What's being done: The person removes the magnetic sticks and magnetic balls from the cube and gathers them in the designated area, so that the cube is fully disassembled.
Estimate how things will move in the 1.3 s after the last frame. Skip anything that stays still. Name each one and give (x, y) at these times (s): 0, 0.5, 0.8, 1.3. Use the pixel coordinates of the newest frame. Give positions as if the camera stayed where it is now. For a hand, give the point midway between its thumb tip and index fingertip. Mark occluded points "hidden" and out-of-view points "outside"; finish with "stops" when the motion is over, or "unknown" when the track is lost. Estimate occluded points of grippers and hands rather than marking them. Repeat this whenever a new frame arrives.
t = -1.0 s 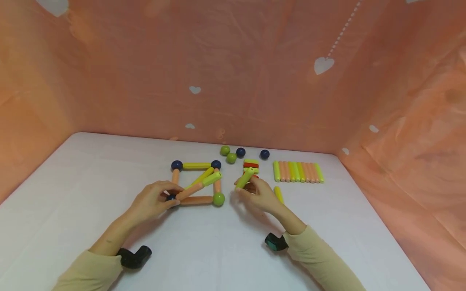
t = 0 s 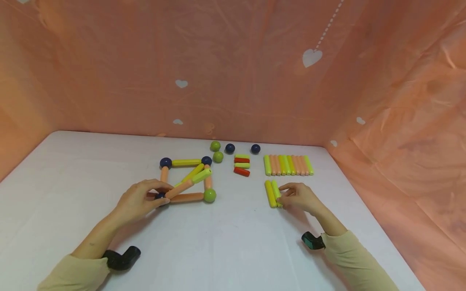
right hand: (275, 195) (248, 178) (217, 172) (200, 174)

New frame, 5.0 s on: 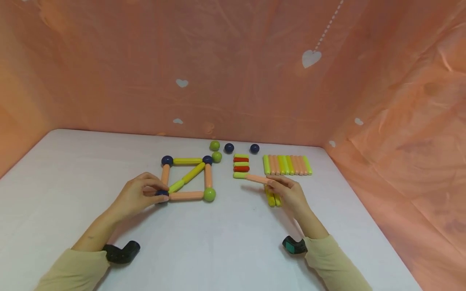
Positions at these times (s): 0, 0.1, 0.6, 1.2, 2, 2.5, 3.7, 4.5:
long peach magnetic stick: (261, 179) (268, 179) (281, 182) (286, 190) (284, 193) stops
green magnetic ball: (210, 194) (210, 194) (210, 194) (210, 194) (210, 194) (210, 194) (217, 193) (229, 170)
left hand: (165, 195) (165, 194) (162, 197) (163, 197) (162, 197) (181, 193) (187, 197) (187, 198)
right hand: (265, 179) (272, 179) (285, 182) (290, 190) (251, 183) (219, 186) (205, 193) (221, 169)

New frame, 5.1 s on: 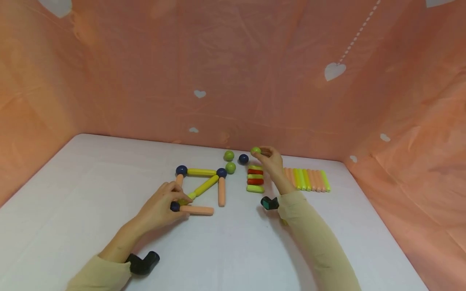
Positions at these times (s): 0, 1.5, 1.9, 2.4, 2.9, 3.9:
long peach magnetic stick: (222, 192) (222, 192) (222, 192) (224, 190) (226, 184) (261, 189)
right hand: (253, 151) (239, 168) (220, 182) (219, 181) (220, 177) (258, 178)

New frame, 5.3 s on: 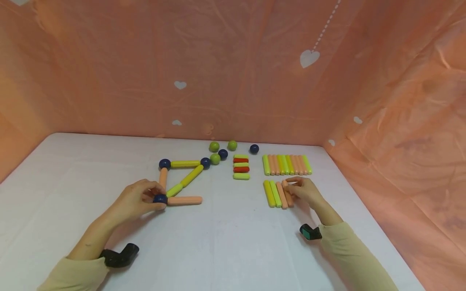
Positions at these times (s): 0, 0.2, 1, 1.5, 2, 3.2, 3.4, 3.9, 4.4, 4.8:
long peach magnetic stick: (185, 200) (185, 200) (185, 200) (185, 201) (185, 202) (251, 183) (258, 182) (277, 179) (289, 184) (292, 192)
right hand: (283, 184) (280, 180) (203, 190) (187, 201) (188, 204) (250, 188) (258, 185) (277, 175) (288, 179) (290, 188)

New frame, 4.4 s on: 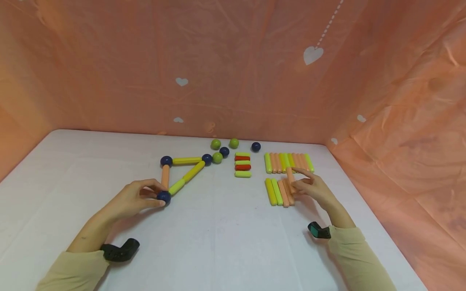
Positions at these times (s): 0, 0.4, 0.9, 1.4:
long peach magnetic stick: (291, 181) (294, 189) (294, 192) hidden
dark blue magnetic ball: (164, 197) (164, 197) (165, 199) (174, 205)
short lime-green magnetic stick: (177, 187) (177, 187) (177, 188) (185, 193)
left hand: (164, 200) (163, 200) (165, 202) (173, 206)
right hand: (290, 177) (293, 186) (291, 187) (255, 185)

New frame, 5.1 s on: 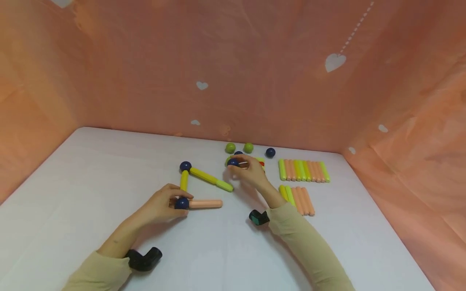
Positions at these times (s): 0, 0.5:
dark blue magnetic ball: (234, 163) (222, 149)
right hand: (228, 163) (217, 149)

